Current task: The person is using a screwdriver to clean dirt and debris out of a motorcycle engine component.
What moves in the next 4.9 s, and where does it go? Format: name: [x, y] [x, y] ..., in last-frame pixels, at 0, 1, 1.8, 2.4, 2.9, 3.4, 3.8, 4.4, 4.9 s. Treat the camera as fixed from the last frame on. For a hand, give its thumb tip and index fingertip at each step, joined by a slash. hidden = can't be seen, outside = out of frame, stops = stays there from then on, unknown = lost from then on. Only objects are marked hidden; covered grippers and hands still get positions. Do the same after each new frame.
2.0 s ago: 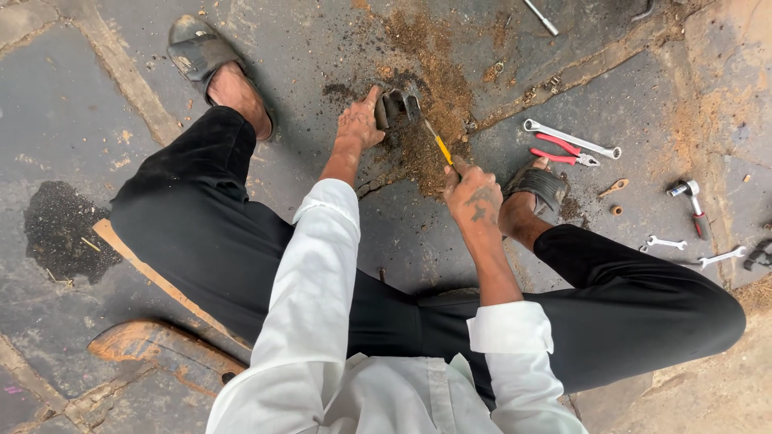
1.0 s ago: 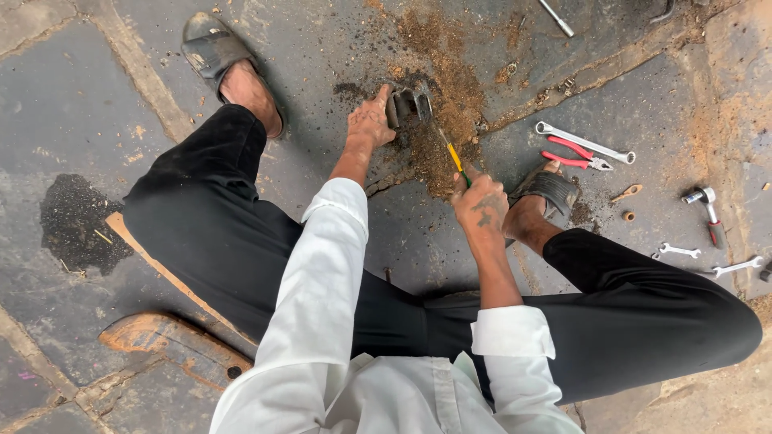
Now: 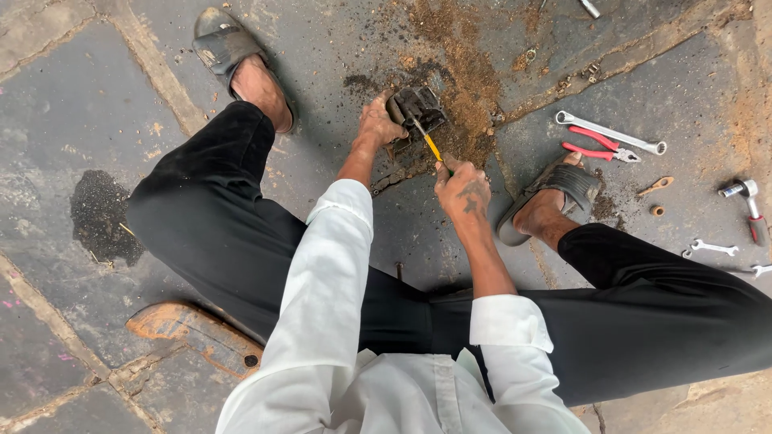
black metal engine cover: [415, 113] [421, 114] [418, 115] [433, 100] [443, 100] [430, 109] [413, 134] [417, 137] [394, 124]
yellow and green screwdriver: [433, 147] [439, 148] [437, 154] [454, 144] [456, 136] [456, 139] [451, 159] [445, 169] [432, 160]
left hand: [407, 138]/[390, 92] [409, 140]/[396, 93] [412, 139]/[393, 97] [430, 122]/[409, 92] [424, 129]/[416, 76] [411, 114]/[405, 96] [406, 132]/[386, 110] [401, 138]/[392, 122] [402, 111]/[357, 97]
right hand: [442, 164]/[447, 154] [444, 163]/[448, 153] [444, 170]/[449, 159] [457, 161]/[465, 155] [463, 158]/[470, 148] [461, 160]/[468, 154] [457, 171]/[463, 166] [452, 179]/[457, 173] [438, 179]/[440, 164]

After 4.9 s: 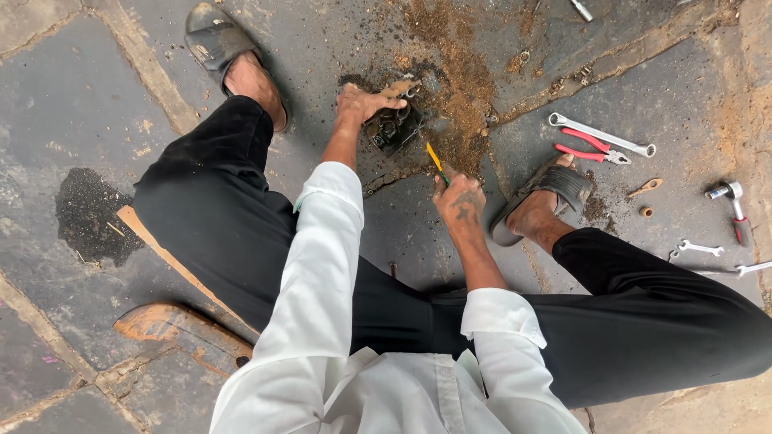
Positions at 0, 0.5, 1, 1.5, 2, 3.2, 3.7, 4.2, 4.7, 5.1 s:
black metal engine cover: [394, 121] [413, 114] [415, 116] [407, 122] [399, 135] [407, 133] [412, 131] [425, 111] [412, 110] [433, 62]
yellow and green screwdriver: [434, 158] [437, 155] [434, 152] [421, 173] [425, 166] [448, 149] [413, 170] [412, 159] [404, 165] [426, 160]
left hand: [403, 107]/[357, 94] [436, 92]/[400, 85] [436, 98]/[403, 81] [416, 94]/[376, 88] [388, 110]/[354, 125] [397, 99]/[369, 115] [402, 96]/[386, 114] [408, 86]/[387, 108] [393, 97]/[398, 114] [409, 63]/[418, 77]
right hand: [441, 177]/[442, 162] [441, 179]/[441, 166] [436, 176]/[438, 163] [429, 179]/[429, 173] [430, 178]/[434, 171] [454, 163]/[459, 156] [419, 181]/[424, 173] [418, 177]/[410, 183] [413, 184]/[408, 183] [439, 178]/[441, 168]

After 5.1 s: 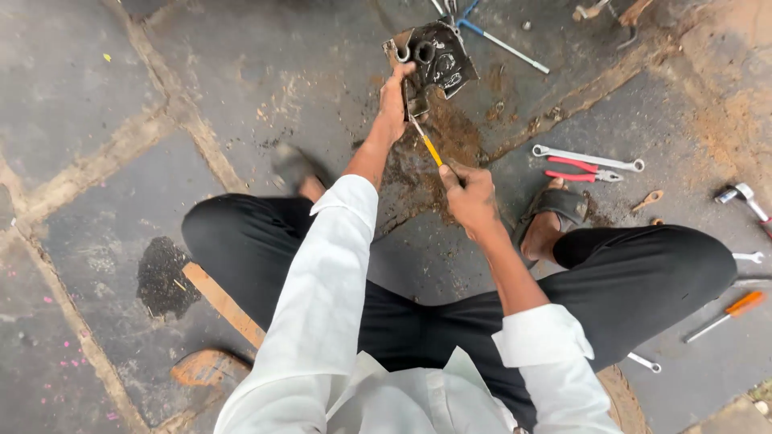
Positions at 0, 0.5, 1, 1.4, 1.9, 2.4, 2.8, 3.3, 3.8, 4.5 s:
black metal engine cover: [433, 66] [451, 43] [435, 37] [450, 17] [469, 31] [483, 44] [473, 37] [478, 48] [480, 48] [470, 33]
yellow and green screwdriver: [432, 151] [466, 146] [460, 146] [467, 141] [472, 158] [484, 139] [476, 136] [476, 128] [473, 161] [456, 159]
left hand: [411, 68]/[422, 81] [413, 44]/[432, 51] [405, 54]/[435, 66] [439, 62]/[434, 48] [437, 38]/[456, 44] [439, 31]/[469, 64] [440, 23]/[455, 63] [417, 32]/[469, 64] [417, 37]/[479, 56] [401, 16]/[477, 30]
right hand: [444, 165]/[447, 158] [472, 173]/[481, 153] [465, 176]/[472, 158] [470, 172]/[478, 154] [482, 177]/[493, 159] [489, 188]/[497, 160] [488, 185]/[491, 152] [478, 179]/[489, 147] [485, 189]/[480, 170] [464, 183]/[464, 161]

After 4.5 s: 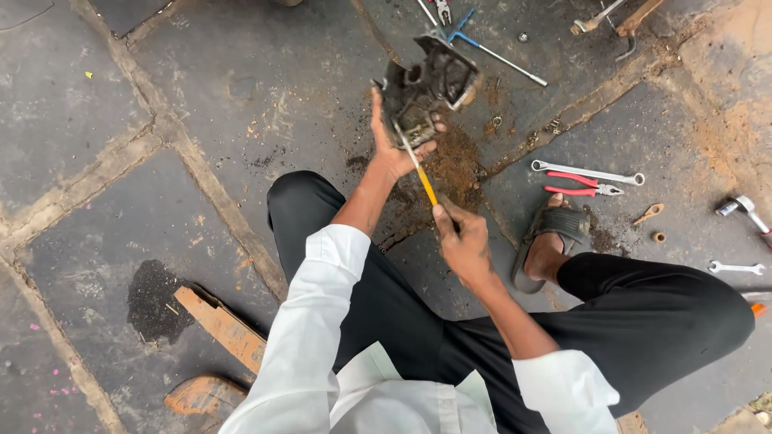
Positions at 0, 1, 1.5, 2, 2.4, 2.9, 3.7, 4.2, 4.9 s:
black metal engine cover: [427, 88] [423, 74] [447, 85] [466, 107] [457, 98] [458, 93] [453, 119] [458, 119] [464, 116]
yellow and green screwdriver: [427, 187] [419, 171] [435, 164] [443, 172] [437, 175] [437, 172] [466, 167] [472, 174] [473, 179]
left hand: [370, 80]/[432, 85] [371, 77]/[425, 82] [391, 81]/[450, 92] [410, 103]/[457, 117] [389, 92]/[453, 102] [398, 90]/[456, 104] [395, 92]/[451, 109] [410, 95]/[456, 125] [402, 98]/[450, 121]
right hand: [435, 206]/[435, 190] [429, 193]/[434, 176] [439, 191]/[440, 174] [446, 197]/[449, 178] [438, 202]/[442, 184] [437, 197]/[449, 182] [482, 202]/[482, 178] [484, 194]/[482, 179] [493, 196]/[482, 188]

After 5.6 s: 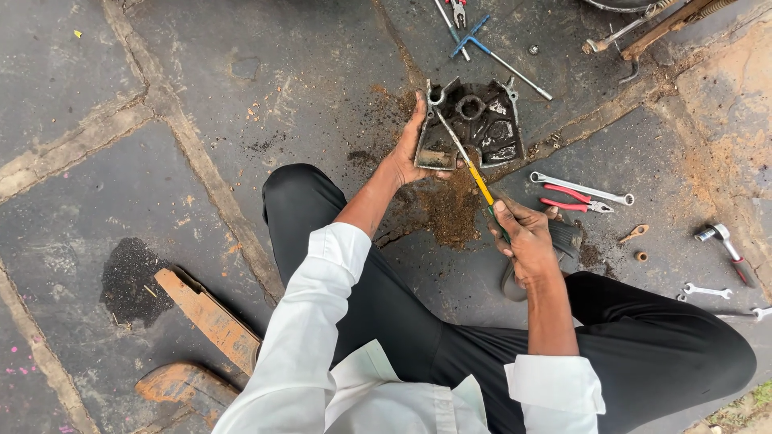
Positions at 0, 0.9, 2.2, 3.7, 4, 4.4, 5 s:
black metal engine cover: [468, 123] [455, 137] [457, 132] [449, 130] [456, 133] [458, 124] [465, 135]
yellow and green screwdriver: [480, 183] [460, 185] [442, 172] [436, 185] [438, 168] [440, 178] [444, 168]
left hand: [417, 95]/[462, 123] [423, 113]/[442, 149] [409, 118]/[450, 134] [414, 117]/[456, 135] [398, 111]/[456, 126] [403, 110]/[453, 126] [418, 126]/[440, 144]
right hand: [497, 206]/[487, 197] [469, 206]/[465, 195] [435, 201]/[442, 186] [442, 201]/[448, 182] [436, 196]/[440, 180] [439, 193]/[442, 172] [441, 196]/[442, 180]

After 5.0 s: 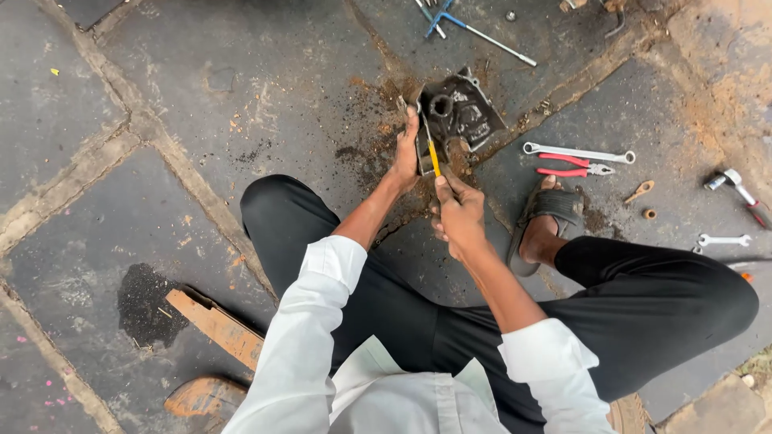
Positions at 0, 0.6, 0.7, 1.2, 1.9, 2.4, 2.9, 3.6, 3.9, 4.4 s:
black metal engine cover: [456, 119] [454, 133] [455, 129] [454, 130] [452, 135] [435, 142] [451, 140] [448, 125] [434, 103] [424, 95]
yellow and green screwdriver: [434, 159] [440, 170] [438, 167] [432, 180] [436, 150] [468, 154] [509, 149] [492, 155] [455, 163] [481, 165]
left hand: [405, 117]/[431, 132] [426, 127]/[433, 140] [428, 128]/[439, 144] [420, 128]/[440, 144] [426, 132]/[430, 148] [410, 140]/[423, 151] [428, 160]/[419, 145] [437, 176]/[410, 135] [444, 168]/[423, 128] [412, 132]/[422, 116]
right hand: [433, 190]/[435, 171] [437, 220]/[443, 184] [435, 221]/[439, 183] [433, 223]/[436, 184] [431, 200]/[443, 163] [484, 183]/[489, 167] [525, 178]/[537, 156] [510, 180]/[515, 163] [474, 201]/[475, 177] [502, 194]/[503, 172]

